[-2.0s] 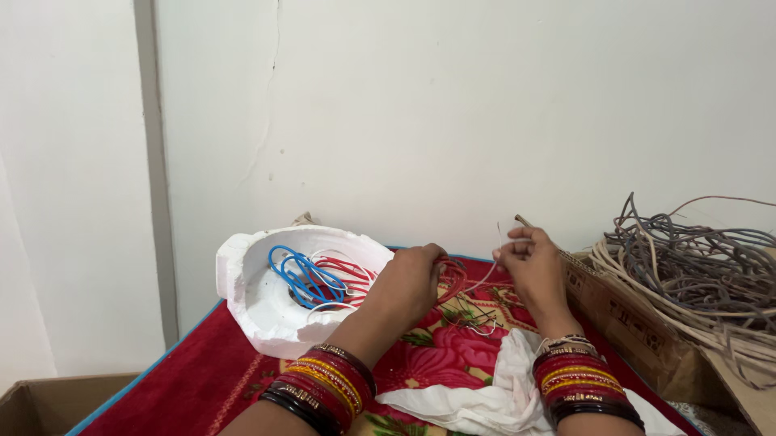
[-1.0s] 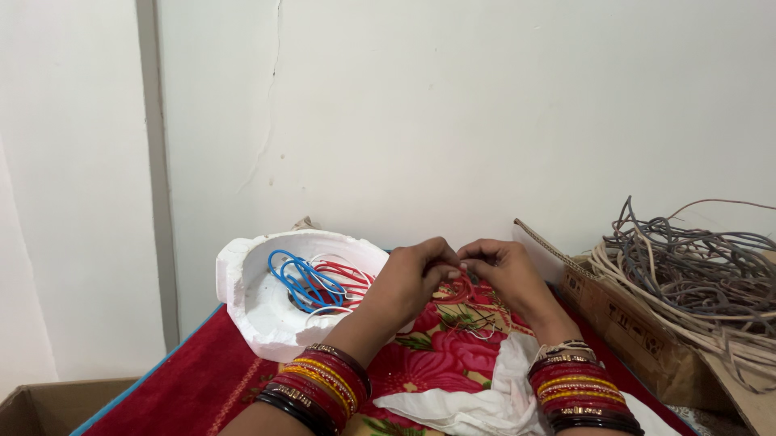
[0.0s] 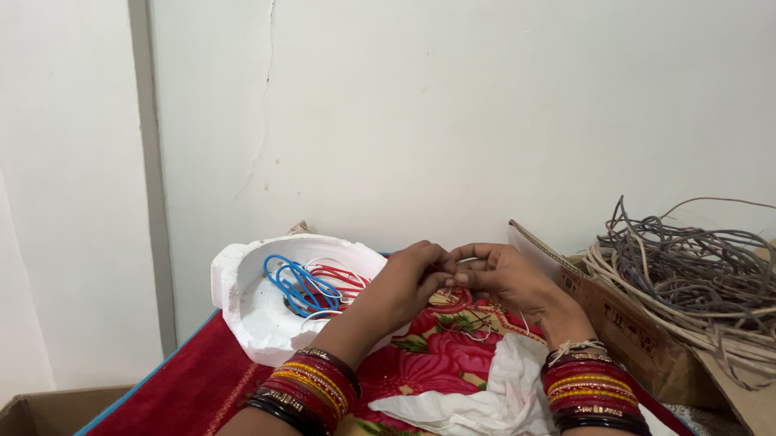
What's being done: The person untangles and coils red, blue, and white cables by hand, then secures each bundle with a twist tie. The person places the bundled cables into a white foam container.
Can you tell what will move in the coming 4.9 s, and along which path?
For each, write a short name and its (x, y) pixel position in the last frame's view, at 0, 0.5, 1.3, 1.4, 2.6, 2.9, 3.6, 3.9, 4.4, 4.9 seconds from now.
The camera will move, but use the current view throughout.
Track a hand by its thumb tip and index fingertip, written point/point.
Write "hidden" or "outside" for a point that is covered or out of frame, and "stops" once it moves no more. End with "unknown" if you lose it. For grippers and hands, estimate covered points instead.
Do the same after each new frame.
coiled red cable: (451, 294) (453, 285) (441, 285) (434, 285) (434, 297) (432, 290) (433, 295) (433, 294) (424, 279) (426, 260)
white twist tie: (452, 272) (457, 266) (435, 246) (429, 245) (439, 266) (443, 261) (447, 261) (441, 263) (432, 249) (440, 233)
left hand: (448, 277)/(446, 267) (444, 270)/(451, 260) (433, 254)/(426, 250) (423, 249)/(419, 246) (437, 258)/(436, 251) (438, 249)/(431, 254) (439, 273)/(438, 266) (433, 270)/(427, 269) (423, 244)/(434, 248) (414, 230)/(418, 239)
right hand: (456, 276)/(445, 265) (467, 257)/(454, 265) (450, 268)/(434, 257) (440, 277)/(426, 260) (450, 273)/(435, 268) (443, 264)/(441, 263) (452, 259)/(455, 262) (452, 260)/(457, 259) (446, 251)/(440, 243) (454, 226)/(456, 224)

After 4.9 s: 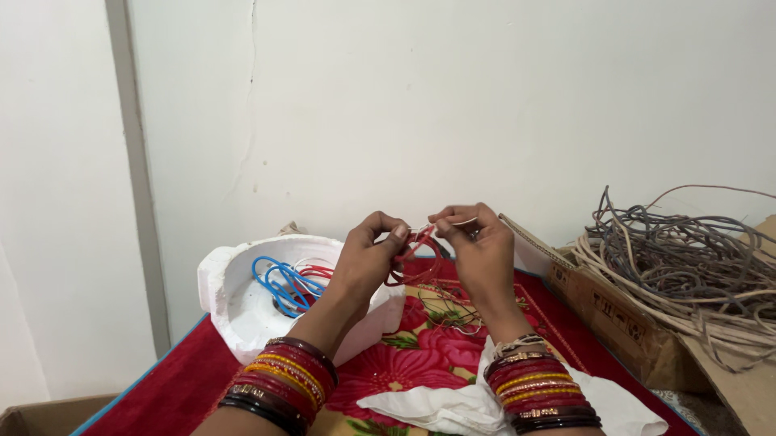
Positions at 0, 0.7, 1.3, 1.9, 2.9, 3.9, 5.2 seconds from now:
coiled red cable: (416, 257) (415, 289) (406, 300) (406, 280) (403, 286) (397, 264) (329, 213)
white twist tie: (429, 229) (421, 258) (422, 269) (419, 254) (419, 258) (404, 240) (313, 197)
left hand: (404, 228)/(408, 236) (415, 250)/(407, 251) (417, 259)/(411, 260) (408, 253)/(412, 231) (418, 262)/(400, 266) (393, 223)/(404, 246) (287, 176)/(291, 178)
right hand: (442, 222)/(444, 220) (427, 252)/(426, 250) (427, 277)/(417, 275) (426, 250)/(422, 252) (426, 255)/(419, 259) (414, 240)/(421, 237) (384, 196)/(351, 202)

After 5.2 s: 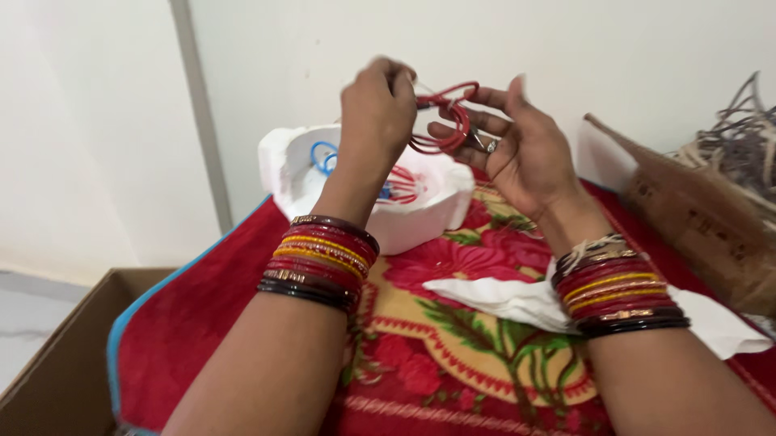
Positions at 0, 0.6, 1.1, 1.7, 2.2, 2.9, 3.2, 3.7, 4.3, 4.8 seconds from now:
coiled red cable: (443, 119) (290, 154) (314, 272) hidden hidden hidden hidden hidden hidden hidden
blue USB cable: (327, 160) (327, 160) (327, 160) (327, 160) (432, 202) (415, 129) (455, 136) (594, 80) (509, 123) (606, 114)
white twist tie: (430, 94) (295, 152) hidden hidden hidden hidden hidden hidden hidden hidden
left hand: (405, 69)/(408, 74) (239, 109)/(251, 134) (305, 207)/(282, 212) (409, 106)/(405, 97) (424, 191)/(425, 180) (386, 88)/(393, 97) (429, 96)/(434, 103) (489, 142)/(482, 132) (514, 150)/(498, 129) (504, 155)/(493, 140)
right hand: (516, 96)/(473, 103) (304, 156)/(304, 155) (312, 165)/(319, 161) (431, 86)/(424, 80) (456, 222)/(457, 206) (463, 178)/(472, 163) (440, 193)/(438, 173) (658, 90)/(622, 135) (522, 165)/(494, 156) (612, 105)/(599, 118)

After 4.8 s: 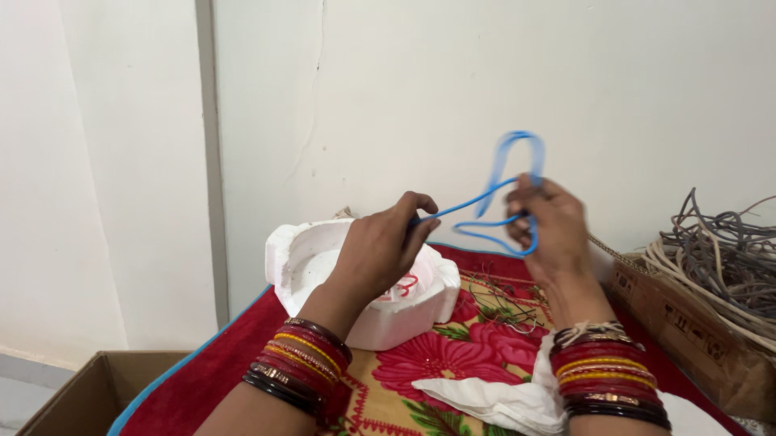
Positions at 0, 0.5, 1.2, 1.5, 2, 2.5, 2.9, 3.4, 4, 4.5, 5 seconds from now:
blue USB cable: (509, 194) (532, 194) (438, 250) (440, 265) (453, 312) (411, 307) (441, 308) (431, 303) (419, 327) (468, 283) (477, 296)
left hand: (437, 225)/(428, 211) (398, 205)/(405, 210) (349, 177)/(355, 165) (392, 192)/(409, 202) (431, 242)/(426, 264) (356, 182)/(365, 163) (411, 225)/(425, 212) (402, 238)/(410, 246) (444, 255)/(440, 277) (379, 188)/(401, 188) (411, 214)/(413, 216)
right hand: (522, 180)/(513, 190) (543, 184)/(529, 195) (475, 256)/(462, 292) (474, 259)/(498, 318) (471, 208)/(460, 227) (395, 271)/(391, 286) (438, 214)/(427, 216) (448, 213)/(431, 236) (438, 265)/(431, 282) (443, 221)/(429, 234) (436, 258)/(418, 264)

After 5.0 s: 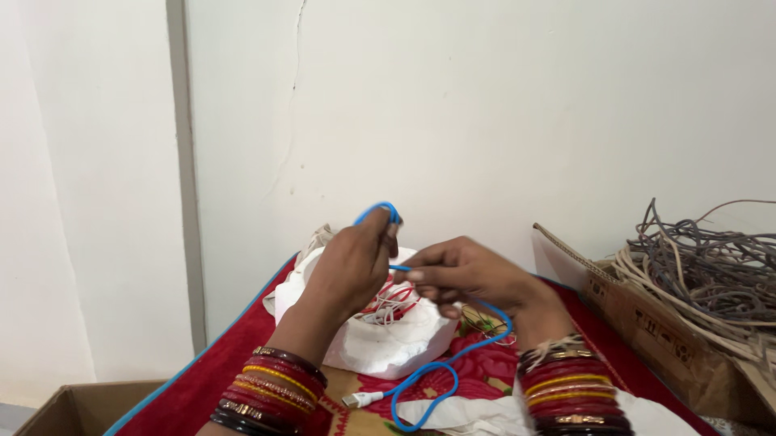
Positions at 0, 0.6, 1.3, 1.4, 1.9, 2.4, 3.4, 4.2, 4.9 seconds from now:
blue USB cable: (455, 309) (440, 290) (408, 261) (417, 278) (430, 267) (358, 258) (432, 262) (350, 222) (405, 269)
left hand: (389, 230)/(390, 231) (410, 238)/(418, 260) (400, 239)/(390, 242) (400, 246)/(392, 251) (403, 239)/(415, 261) (324, 204)/(337, 198) (422, 255)/(425, 286) (348, 209)/(358, 207) (402, 244)/(395, 283)
right hand: (414, 273)/(396, 279) (440, 227)/(436, 237) (407, 264)/(406, 265) (407, 257)/(409, 255) (428, 238)/(421, 231) (375, 290)/(368, 295) (435, 247)/(433, 256) (384, 271)/(388, 291) (402, 265)/(414, 259)

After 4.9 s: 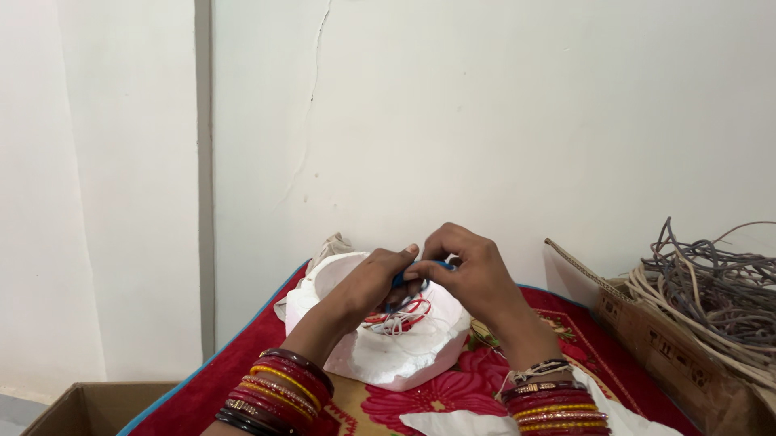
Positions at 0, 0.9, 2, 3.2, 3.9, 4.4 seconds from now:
blue USB cable: (415, 274) (420, 269) (508, 285) (530, 272) (503, 289) (503, 292)
white foam container: (377, 321) (377, 321) (380, 302) (358, 301) stops
white twist tie: hidden hidden (515, 345) (504, 287) (481, 265) (472, 275)
left hand: (413, 249)/(404, 288) (435, 275)/(421, 264) (457, 332)/(481, 293) (497, 294)/(499, 301) (473, 267)/(477, 275) (460, 275)/(460, 287)
right hand: (412, 270)/(424, 264) (435, 246)/(428, 249) (520, 253)/(505, 275) (538, 256)/(526, 256) (515, 257)/(496, 242) (512, 259)/(486, 262)

